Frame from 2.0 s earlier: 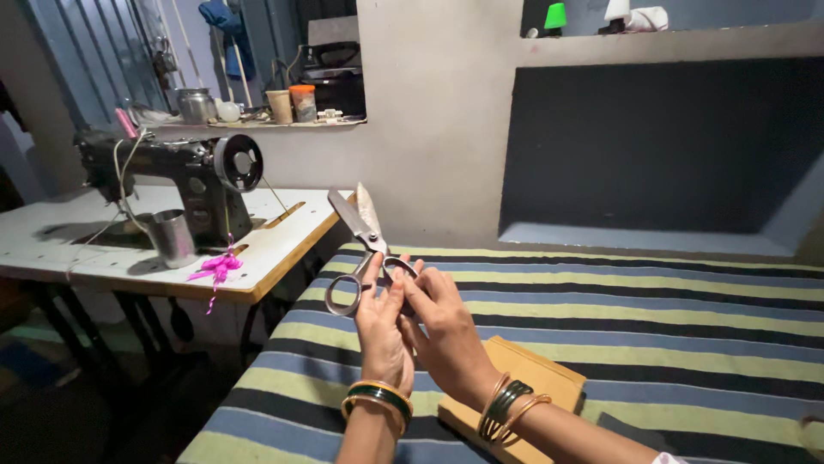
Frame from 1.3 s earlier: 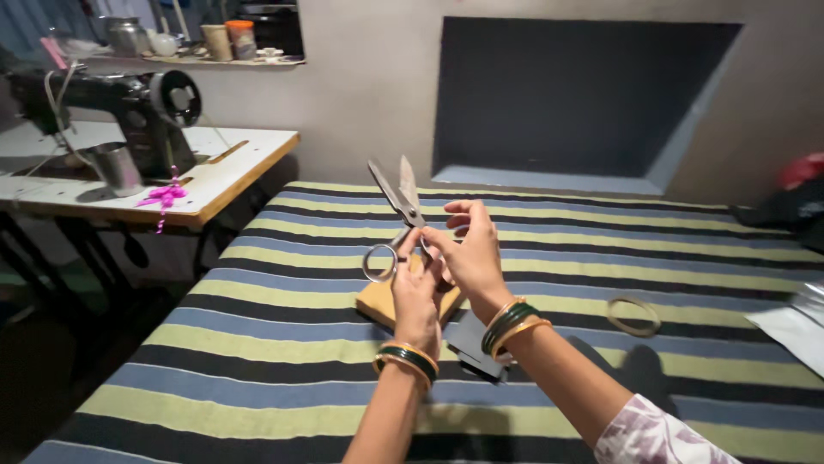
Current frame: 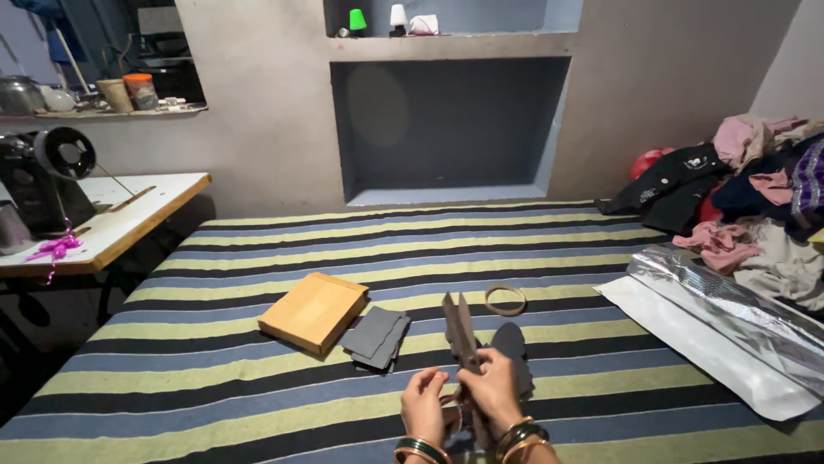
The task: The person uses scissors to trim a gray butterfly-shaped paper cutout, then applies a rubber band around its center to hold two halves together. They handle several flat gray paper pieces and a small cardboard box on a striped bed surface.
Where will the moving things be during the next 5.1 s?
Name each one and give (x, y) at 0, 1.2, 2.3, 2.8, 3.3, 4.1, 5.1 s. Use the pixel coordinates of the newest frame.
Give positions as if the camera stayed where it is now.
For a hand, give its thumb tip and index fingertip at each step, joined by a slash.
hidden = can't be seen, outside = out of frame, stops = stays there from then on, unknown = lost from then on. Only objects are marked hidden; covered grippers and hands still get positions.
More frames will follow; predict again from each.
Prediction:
large metal scissors: (469, 365) (436, 446) stops
thin roll of clear tape: (505, 300) (508, 292) (477, 287) (459, 290) (451, 316) (480, 388) (494, 392)
left hand: (438, 368)/(440, 362) (443, 338)/(443, 338) (474, 312)/(468, 300) (452, 307)/(450, 301) (446, 324)/(442, 323) (463, 357)/(453, 351) (472, 352)/(461, 345)
right hand: (458, 372)/(468, 357) (513, 315)/(510, 313) (479, 309)/(481, 300) (460, 310)/(459, 306) (456, 332)/(453, 328) (473, 384)/(467, 364) (488, 405)/(477, 358)

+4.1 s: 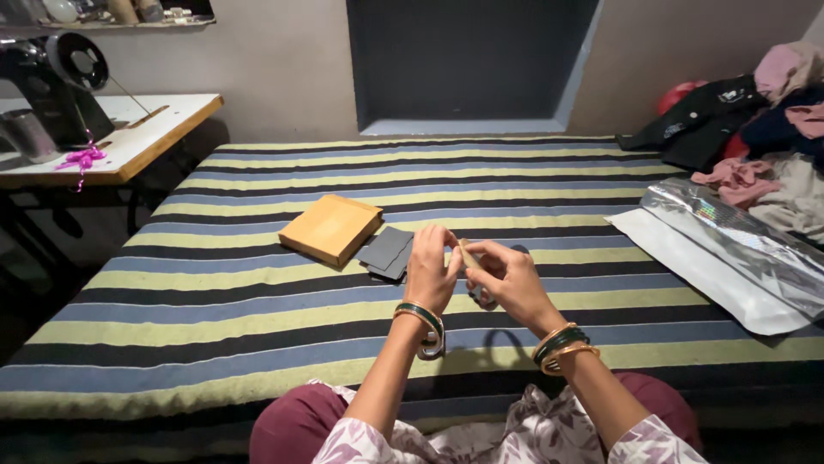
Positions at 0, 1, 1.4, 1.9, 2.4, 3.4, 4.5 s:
large metal scissors: (433, 338) (433, 338) (433, 338) (433, 338) (433, 338) (433, 338) (458, 312)
thin roll of clear tape: (472, 267) (488, 272) (484, 274) (503, 282) stops
left hand: (458, 249)/(449, 243) (467, 244)/(456, 238) (460, 257)/(451, 246) (435, 270)/(431, 274) (432, 283)/(428, 295) (446, 297)/(443, 295) (447, 274)/(443, 276)
right hand: (466, 270)/(461, 254) (478, 288)/(471, 249) (481, 301)/(493, 271) (504, 318)/(514, 287) (510, 321)/(514, 269) (494, 298)/(498, 290) (456, 338)/(464, 348)

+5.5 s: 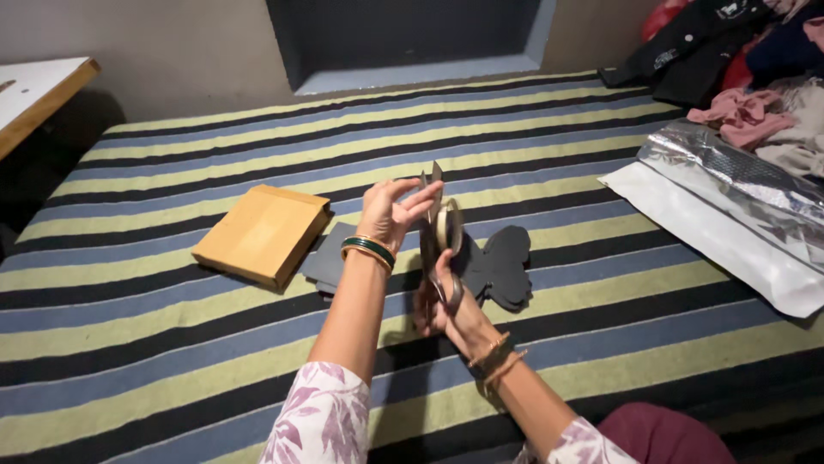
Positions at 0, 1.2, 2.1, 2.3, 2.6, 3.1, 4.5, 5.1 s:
large metal scissors: (435, 251) (420, 261) (427, 257) (425, 258) (418, 258) (411, 258) (491, 259) (419, 265)
thin roll of clear tape: (448, 228) (420, 203) (435, 207) stops
left hand: (409, 178)/(408, 181) (368, 177)/(370, 182) (363, 184)/(365, 193) (357, 187)/(358, 194) (338, 188)/(341, 193) (331, 176)/(339, 179) (360, 180)/(365, 186) (349, 170)/(367, 173)
right hand: (449, 252)/(423, 300) (442, 266)/(417, 308) (409, 286)/(433, 313) (408, 286)/(435, 314) (399, 286)/(429, 311) (403, 285)/(420, 313) (514, 258)/(495, 305) (443, 273)/(434, 317)

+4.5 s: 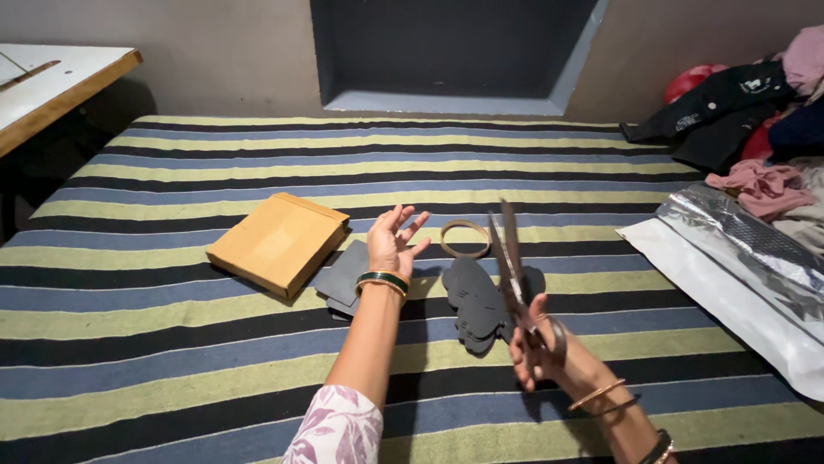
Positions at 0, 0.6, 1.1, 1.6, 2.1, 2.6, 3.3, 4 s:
large metal scissors: (518, 296) (442, 293) (436, 274) (430, 268) (448, 261) (558, 266) (567, 269) (581, 280)
left hand: (395, 206)/(398, 212) (386, 194)/(402, 199) (382, 187)/(399, 191) (381, 186)/(397, 188) (377, 189)/(385, 191) (389, 224)/(394, 228) (392, 249)/(390, 250) (405, 257)/(415, 268)
right hand: (547, 299)/(521, 344) (476, 307)/(460, 350) (457, 290)/(452, 324) (445, 283)/(448, 315) (470, 285)/(463, 306) (541, 286)/(576, 310) (559, 301)/(599, 288) (582, 312)/(612, 302)

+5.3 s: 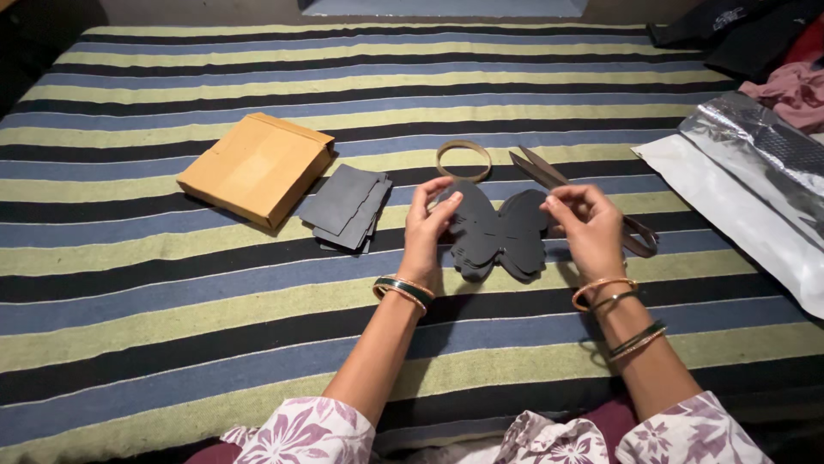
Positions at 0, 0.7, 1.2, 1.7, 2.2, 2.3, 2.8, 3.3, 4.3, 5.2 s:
stack of dark gray butterfly cutouts: (497, 233) (483, 230) (482, 233) (483, 234) (477, 235) (473, 232) (470, 223) (481, 217) (448, 220) (461, 225)
left hand: (456, 199)/(451, 184) (445, 208)/(408, 191) (438, 205)/(408, 198) (463, 210)/(418, 197) (457, 222)/(405, 198) (443, 223)/(396, 195) (431, 218)/(379, 193) (443, 189)/(364, 130) (434, 184)/(377, 160) (451, 217)/(412, 120)
right hand: (546, 201)/(554, 192) (477, 241)/(509, 167) (480, 258)/(506, 170) (491, 266)/(489, 169) (484, 269)/(480, 177) (477, 272)/(477, 180) (501, 220)/(551, 167) (500, 218)/(567, 138) (466, 234)/(480, 155) (504, 180)/(497, 162)

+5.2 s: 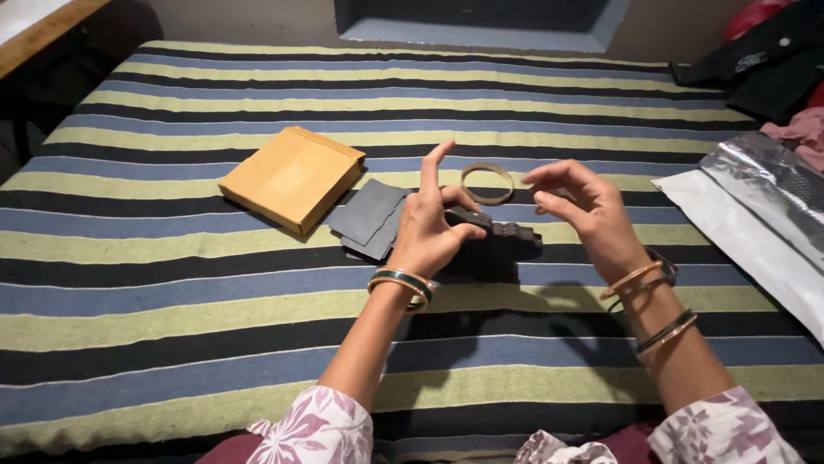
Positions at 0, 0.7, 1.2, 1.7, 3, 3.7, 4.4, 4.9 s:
stack of dark gray butterfly cutouts: (492, 241) (490, 242) (491, 241) (490, 242) (486, 237) (486, 229) (490, 213) (492, 221)
left hand: (480, 233)/(450, 140) (480, 231)/(450, 137) (483, 233)/(450, 136) (480, 233)/(449, 135) (463, 235)/(445, 134) (475, 225)/(416, 139) (470, 223)/(420, 157) (463, 228)/(447, 149)
right hand: (534, 201)/(529, 183) (504, 239)/(510, 225) (496, 231)/(504, 213) (490, 230)/(504, 211) (482, 217)/(491, 223) (492, 236)/(505, 224) (520, 226)/(508, 235) (512, 222)/(532, 176)

